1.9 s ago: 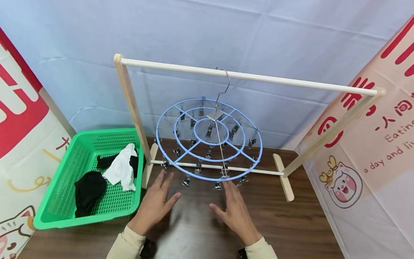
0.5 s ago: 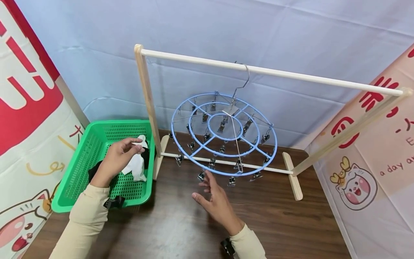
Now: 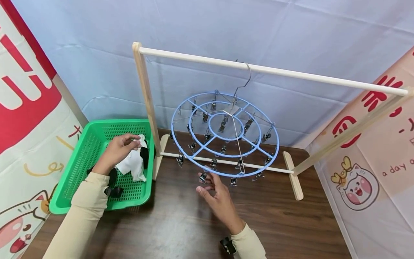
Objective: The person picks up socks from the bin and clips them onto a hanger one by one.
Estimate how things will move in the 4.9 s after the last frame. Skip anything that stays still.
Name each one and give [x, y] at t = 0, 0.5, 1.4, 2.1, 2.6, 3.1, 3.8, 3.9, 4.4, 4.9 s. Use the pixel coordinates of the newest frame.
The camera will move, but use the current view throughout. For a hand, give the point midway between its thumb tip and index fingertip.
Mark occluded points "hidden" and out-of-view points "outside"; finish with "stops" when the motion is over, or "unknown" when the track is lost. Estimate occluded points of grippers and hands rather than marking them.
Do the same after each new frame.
white sock: [136, 167] [136, 167] [138, 169] [140, 168] [145, 162] [156, 160] [163, 174] [166, 178] [178, 206] [187, 204]
left hand: [145, 140] [144, 148] [143, 163] [142, 164] [145, 152] [152, 159] [160, 171] [162, 175] [178, 198] [187, 197]

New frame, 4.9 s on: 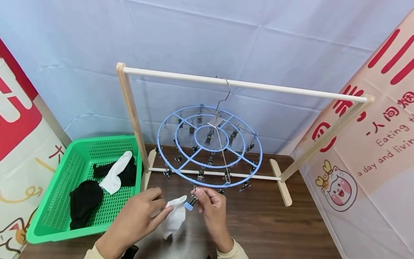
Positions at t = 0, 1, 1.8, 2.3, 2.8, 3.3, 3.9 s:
white sock: [174, 217] [183, 216] [181, 226] [183, 225] [184, 225] [184, 224] [184, 215]
left hand: [175, 210] [184, 205] [186, 207] [189, 205] [190, 206] [190, 205] [181, 202]

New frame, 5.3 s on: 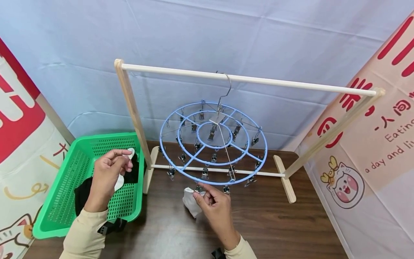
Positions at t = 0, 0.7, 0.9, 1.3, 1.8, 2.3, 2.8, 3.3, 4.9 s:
left hand: [135, 154] [128, 154] [128, 153] [124, 150] [123, 149] [124, 151] [126, 158] [124, 165] unknown
right hand: [200, 189] [209, 195] [217, 197] [228, 193] [228, 191] [227, 189] [227, 191] stops

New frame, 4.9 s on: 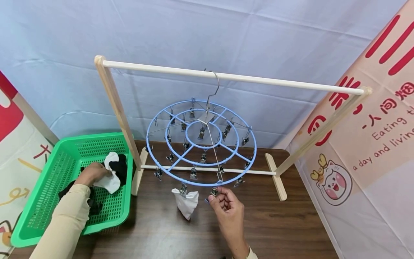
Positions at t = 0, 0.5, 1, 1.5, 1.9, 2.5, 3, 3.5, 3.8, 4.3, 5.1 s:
white sock: hidden [114, 172] [118, 175] [120, 168] [126, 174] [148, 193] [164, 208] [180, 215] [181, 222] [184, 222] [185, 221]
right hand: [217, 193] [221, 194] [219, 196] [221, 198] [221, 196] [222, 194] [221, 195] [221, 200] stops

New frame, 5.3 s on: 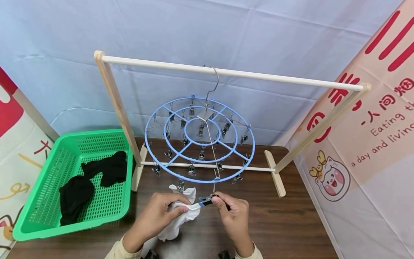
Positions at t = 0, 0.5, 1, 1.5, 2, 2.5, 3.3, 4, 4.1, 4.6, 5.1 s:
white sock: [180, 218] [191, 212] [190, 215] [193, 214] [192, 215] [194, 214] [195, 218] [195, 217] [194, 217] [198, 210] [195, 209]
left hand: [195, 206] [200, 204] [203, 205] [205, 203] [206, 203] [207, 203] [208, 205] [205, 206] [203, 205] [193, 200] [183, 197]

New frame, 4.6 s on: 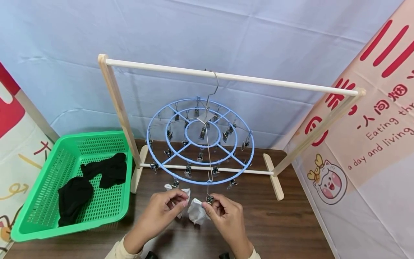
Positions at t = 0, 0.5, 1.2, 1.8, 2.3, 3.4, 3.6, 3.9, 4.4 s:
white sock: [197, 212] [194, 210] [197, 204] [202, 204] stops
left hand: [192, 201] [182, 198] [141, 167] [129, 159] [117, 150] [118, 152] [119, 153] [121, 155] [122, 159]
right hand: [210, 201] [209, 200] [211, 199] [221, 202] [226, 201] [234, 194] [236, 192] [238, 190] [235, 187]

